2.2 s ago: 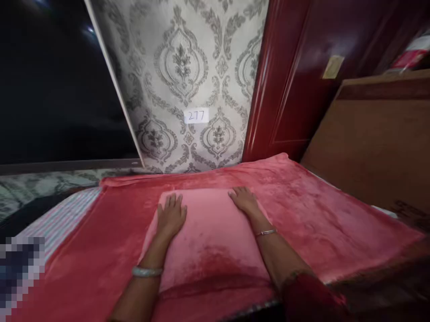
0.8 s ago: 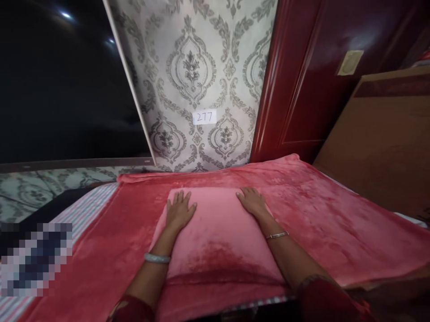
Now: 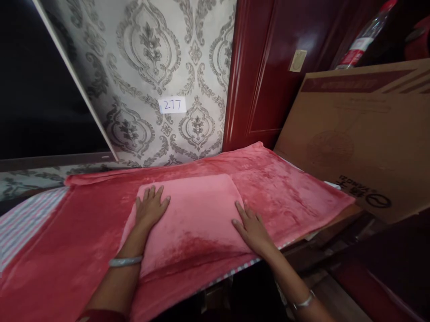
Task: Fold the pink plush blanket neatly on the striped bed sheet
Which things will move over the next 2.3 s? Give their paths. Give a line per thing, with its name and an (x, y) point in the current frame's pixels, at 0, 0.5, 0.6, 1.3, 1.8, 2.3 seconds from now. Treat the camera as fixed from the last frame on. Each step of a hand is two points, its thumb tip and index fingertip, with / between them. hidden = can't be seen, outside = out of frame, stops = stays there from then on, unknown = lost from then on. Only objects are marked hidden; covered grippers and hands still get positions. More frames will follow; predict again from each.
left hand: (167, 197)/(161, 188) (183, 209)/(178, 192) (192, 227)/(188, 205) (191, 237)/(187, 214) (168, 210)/(166, 194) (162, 189)/(161, 186)
right hand: (232, 219)/(235, 202) (209, 218)/(208, 199) (198, 228)/(196, 208) (242, 230)/(241, 212) (191, 199)/(188, 186) (170, 194)/(169, 187)

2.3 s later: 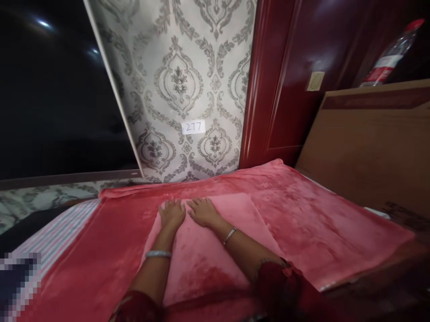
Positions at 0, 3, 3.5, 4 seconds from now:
left hand: (183, 206)/(181, 203) (161, 236)/(157, 242) unknown
right hand: (190, 211)/(188, 204) (256, 222)/(254, 216) (262, 225)/(260, 224) (268, 248)/(271, 227)

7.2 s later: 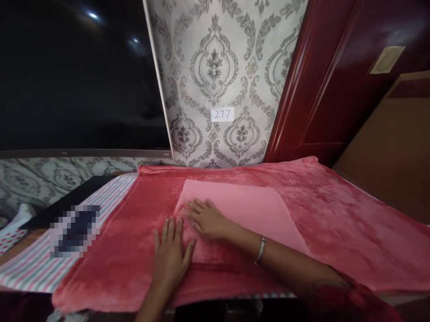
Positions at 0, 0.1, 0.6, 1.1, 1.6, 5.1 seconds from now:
folded pink plush blanket: (236, 222) (236, 222) (236, 222) (236, 222) (236, 222) outside
right hand: (191, 226)/(180, 212) (187, 231)/(177, 217) (203, 202)/(200, 187) (207, 184)/(209, 181) (264, 191)/(265, 186) unknown

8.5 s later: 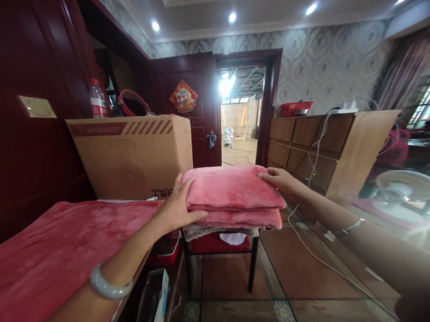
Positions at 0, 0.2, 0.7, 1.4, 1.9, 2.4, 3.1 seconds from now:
left hand: (203, 209)/(194, 179) (192, 202)/(198, 185) (188, 206)/(193, 188) (188, 190)/(184, 183) (189, 207)/(180, 191) outside unknown
right hand: (255, 175)/(258, 178) (255, 164)/(258, 167) (259, 187)/(262, 185) (257, 178)/(254, 170) (209, 201)/(200, 181) (195, 241)/(181, 220) outside

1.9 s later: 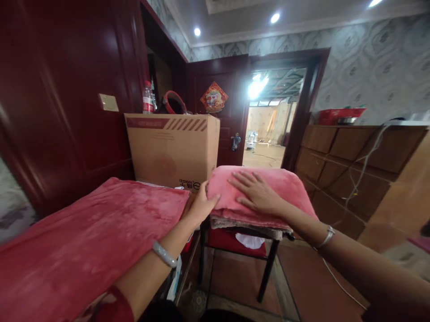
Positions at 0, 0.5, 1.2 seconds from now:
left hand: (220, 196)/(212, 181) (87, 308)/(97, 286) outside
right hand: (239, 194)/(232, 174) (223, 225)/(212, 205) outside

